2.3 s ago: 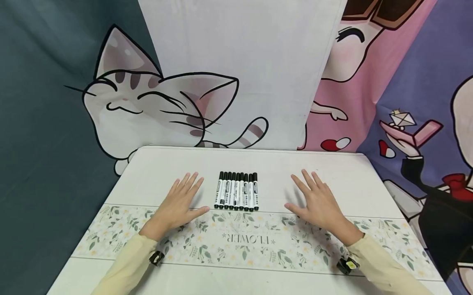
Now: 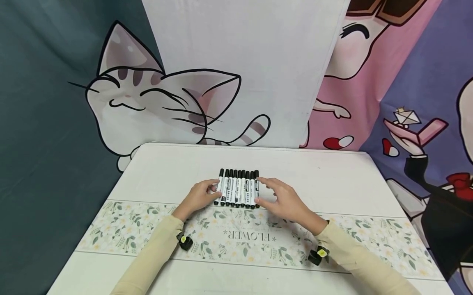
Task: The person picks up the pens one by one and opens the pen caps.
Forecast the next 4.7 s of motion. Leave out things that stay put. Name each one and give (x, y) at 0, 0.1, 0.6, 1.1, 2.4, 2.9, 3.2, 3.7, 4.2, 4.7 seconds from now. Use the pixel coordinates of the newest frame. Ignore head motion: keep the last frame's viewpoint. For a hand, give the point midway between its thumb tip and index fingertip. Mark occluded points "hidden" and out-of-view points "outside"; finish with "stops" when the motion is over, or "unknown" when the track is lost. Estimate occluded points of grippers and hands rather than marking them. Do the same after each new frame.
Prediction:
white marker pen: (220, 188) (219, 188) (217, 186) (217, 179) (232, 203) (235, 202) (235, 203) stops
black marker cap: (222, 172) (222, 172) (221, 171) (226, 165) (256, 194) (257, 198) (257, 196) (256, 200) stops
left hand: (220, 187) (219, 188) (214, 188) (213, 184) (232, 206) (233, 205) (236, 208) stops
right hand: (256, 189) (256, 189) (257, 188) (260, 185) (253, 197) (253, 200) (252, 198) (252, 203) stops

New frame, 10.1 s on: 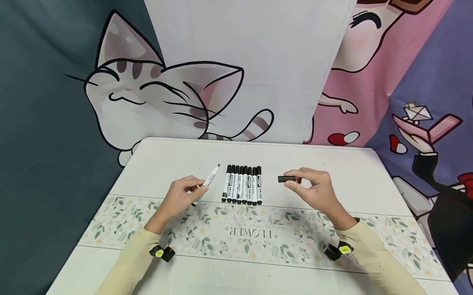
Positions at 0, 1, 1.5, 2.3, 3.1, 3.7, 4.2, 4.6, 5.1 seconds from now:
white marker pen: (206, 184) (180, 171) (177, 173) stops
black marker cap: (287, 179) (303, 167) (306, 162) (315, 153) (324, 149) (333, 151) (332, 154) (330, 157) (329, 163)
left hand: (206, 186) (179, 170) (176, 173) (174, 176) (174, 168) (190, 177) (201, 188) (211, 193) (217, 195)
right hand: (285, 181) (304, 170) (308, 165) (317, 155) (326, 151) (336, 151) (335, 154) (334, 157) (333, 163)

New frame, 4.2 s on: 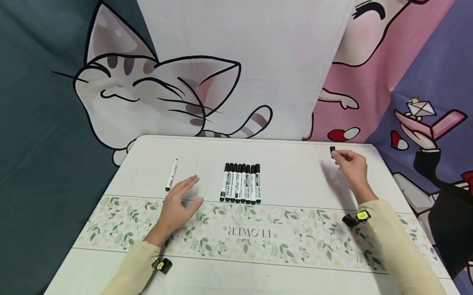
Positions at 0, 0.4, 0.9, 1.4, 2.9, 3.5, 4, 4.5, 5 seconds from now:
black marker cap: (333, 152) (331, 155) (329, 160) (327, 165) stops
left hand: (198, 189) (208, 194) (214, 195) (215, 195) (225, 179) (225, 182) (223, 184) (220, 184) (217, 183)
right hand: (335, 152) (334, 155) (333, 160) (329, 165) (293, 170) (276, 182) (271, 182) (269, 179) (273, 178)

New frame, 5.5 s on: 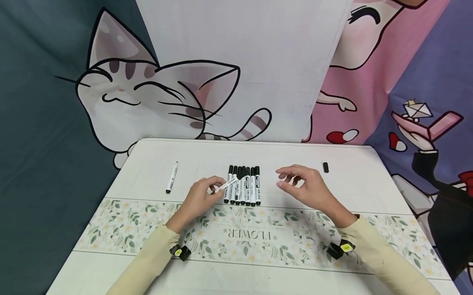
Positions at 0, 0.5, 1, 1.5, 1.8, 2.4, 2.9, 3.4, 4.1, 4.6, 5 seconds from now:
white marker pen: (225, 185) (233, 193) (236, 198) (237, 200) (237, 200) (236, 202) (235, 205) (236, 206) (230, 200) (207, 184) (185, 173)
black marker cap: (242, 175) (253, 188) (257, 194) (258, 196) (258, 192) (256, 197) (257, 200) (257, 200) (262, 192) (272, 183) (277, 177)
left hand: (224, 188) (230, 195) (233, 200) (235, 203) (240, 205) (238, 206) (240, 209) (240, 210) (230, 205) (208, 187) (184, 176)
right hand: (277, 179) (266, 184) (255, 197) (256, 199) (256, 196) (254, 201) (253, 204) (254, 204) (260, 195) (272, 186) (278, 180)

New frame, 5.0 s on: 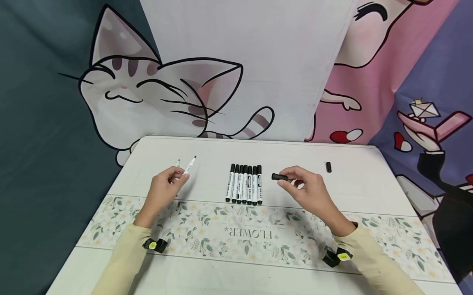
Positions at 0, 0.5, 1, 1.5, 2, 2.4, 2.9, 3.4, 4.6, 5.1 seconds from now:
white marker pen: (186, 171) (170, 170) (169, 172) stops
black marker cap: (279, 177) (287, 174) (296, 167) (306, 162) (321, 154) (328, 150) (333, 150) (337, 157) (332, 167) (330, 167)
left hand: (186, 175) (168, 169) (167, 171) (167, 172) (167, 174) (168, 169) (183, 167) (208, 179) (223, 185) (227, 182)
right hand: (280, 180) (287, 177) (298, 170) (307, 165) (323, 157) (330, 151) (335, 150) (339, 157) (338, 165) (337, 157)

